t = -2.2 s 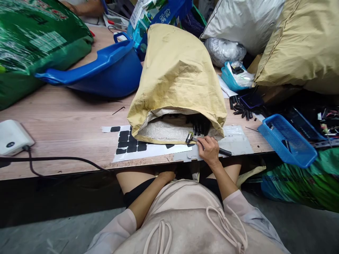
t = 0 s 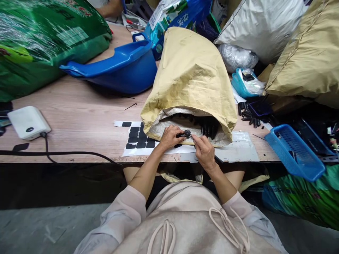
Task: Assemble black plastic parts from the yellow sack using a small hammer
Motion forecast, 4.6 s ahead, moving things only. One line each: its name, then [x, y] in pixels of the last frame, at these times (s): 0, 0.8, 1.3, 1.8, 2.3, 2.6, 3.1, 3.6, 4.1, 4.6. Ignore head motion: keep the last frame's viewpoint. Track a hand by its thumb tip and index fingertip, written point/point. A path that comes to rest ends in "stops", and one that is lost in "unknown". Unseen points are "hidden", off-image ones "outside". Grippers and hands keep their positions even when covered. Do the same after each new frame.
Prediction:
small hammer: [201, 146] [212, 147] [211, 149] [211, 149] [210, 149] [210, 149] [210, 149] [210, 149] [211, 148] [204, 146]
black plastic part: [182, 135] [183, 136] [182, 134] [182, 134] [190, 179] hidden hidden hidden hidden hidden
left hand: [185, 137]/[185, 135] [184, 138]/[184, 135] [183, 134]/[183, 134] [182, 133]/[183, 134] [189, 176]/[187, 180] unknown
right hand: [195, 141]/[190, 135] [204, 141]/[201, 137] [202, 144]/[201, 141] [202, 144]/[201, 141] [202, 144]/[201, 141] [202, 144]/[201, 141] [202, 144]/[201, 141] [202, 144]/[201, 141] [203, 143]/[202, 141] [194, 139]/[190, 134]

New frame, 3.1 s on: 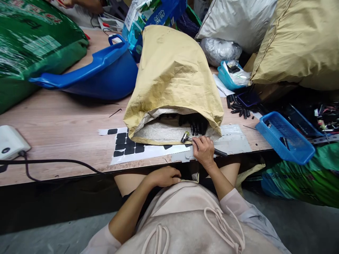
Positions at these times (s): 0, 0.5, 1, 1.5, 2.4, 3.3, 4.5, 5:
small hammer: [202, 145] [202, 146] [203, 145] [195, 143] [205, 142] [203, 144] stops
black plastic part: hidden hidden [175, 133] [175, 135] [175, 136] [178, 169] hidden hidden
black plastic part: hidden hidden hidden hidden hidden hidden [176, 122] [175, 134]
left hand: [180, 179]/[182, 177] [182, 123]/[177, 125] [172, 136]/[173, 133] [174, 138]/[174, 135] [173, 138]/[173, 135] [179, 173]/[181, 169] [177, 125]/[176, 123] [175, 136]/[174, 133]
right hand: [194, 142]/[193, 139] [194, 142]/[193, 139] [195, 141]/[193, 138] [185, 138]/[180, 133] [195, 137]/[193, 134] [194, 139]/[193, 136] [194, 139]/[193, 136] [195, 138]/[192, 133]

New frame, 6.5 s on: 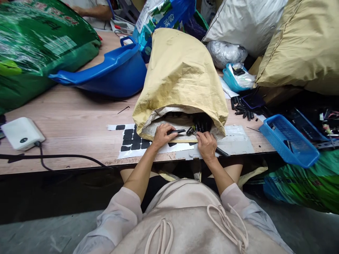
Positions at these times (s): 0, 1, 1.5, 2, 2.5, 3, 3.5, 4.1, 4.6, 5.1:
small hammer: [207, 142] [206, 142] [206, 143] [206, 142] [206, 143] [198, 144] [204, 144] stops
black plastic part: [176, 131] [183, 173] hidden hidden hidden hidden hidden hidden hidden hidden
black plastic part: hidden hidden hidden [177, 122] [181, 134] [178, 134] [182, 134] [180, 136] [185, 176] hidden
left hand: [177, 134]/[176, 133] [185, 176]/[187, 173] [188, 118]/[186, 119] [178, 126]/[177, 123] [180, 137]/[180, 133] [181, 137]/[180, 134] [180, 137]/[180, 134] [179, 138]/[179, 135] [186, 178]/[184, 176] [183, 167]/[185, 165]
right hand: [198, 136]/[197, 132] [198, 136]/[196, 132] [197, 136]/[196, 132] [197, 137]/[196, 132] [199, 136]/[196, 132] [190, 137]/[185, 133] [196, 137]/[191, 131] [199, 137]/[196, 133] stops

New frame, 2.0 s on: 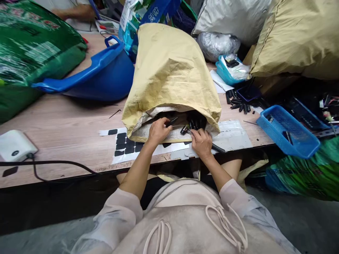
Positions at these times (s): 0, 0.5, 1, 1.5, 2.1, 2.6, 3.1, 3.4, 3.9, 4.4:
small hammer: [202, 140] [201, 141] [193, 143] [199, 142] [202, 141] stops
black plastic part: [171, 122] [175, 133] [172, 134] [176, 133] [174, 135] [182, 176] hidden hidden hidden hidden
left hand: [171, 126]/[171, 122] [175, 136]/[175, 133] [176, 136]/[174, 134] [175, 136]/[175, 133] [174, 138]/[173, 135] [182, 178]/[181, 175] [182, 166]/[184, 164] [184, 177]/[184, 178] [172, 118]/[171, 116] [167, 130]/[168, 128]
right hand: [192, 135]/[191, 130] [193, 135]/[190, 130] [184, 137]/[179, 132] [190, 135]/[185, 130] [194, 135]/[191, 131] stops

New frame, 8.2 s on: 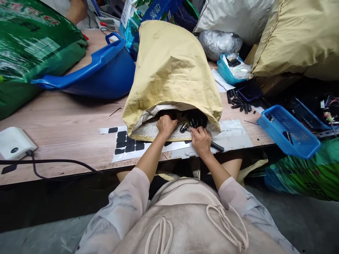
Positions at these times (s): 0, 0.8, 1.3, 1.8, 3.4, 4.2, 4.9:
small hammer: [201, 138] [201, 137] [193, 140] [198, 140] [201, 138] stops
left hand: [176, 120]/[172, 123] [176, 132]/[176, 129] stops
right hand: [192, 133]/[190, 128] [194, 132]/[190, 128] [183, 133]/[178, 129] [188, 132]/[183, 128] [192, 132]/[190, 128] stops

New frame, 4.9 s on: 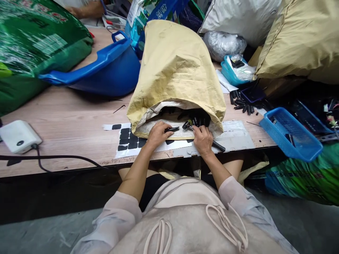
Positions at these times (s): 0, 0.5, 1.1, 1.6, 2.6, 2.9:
left hand: [172, 132]/[172, 129] [177, 133]/[177, 130] [177, 133]/[176, 131] [176, 134]/[175, 132] [182, 170]/[185, 166] [184, 173]/[186, 169]
right hand: [195, 131]/[193, 127] [191, 131]/[187, 125] [188, 133]/[183, 128] [195, 130]/[191, 127] stops

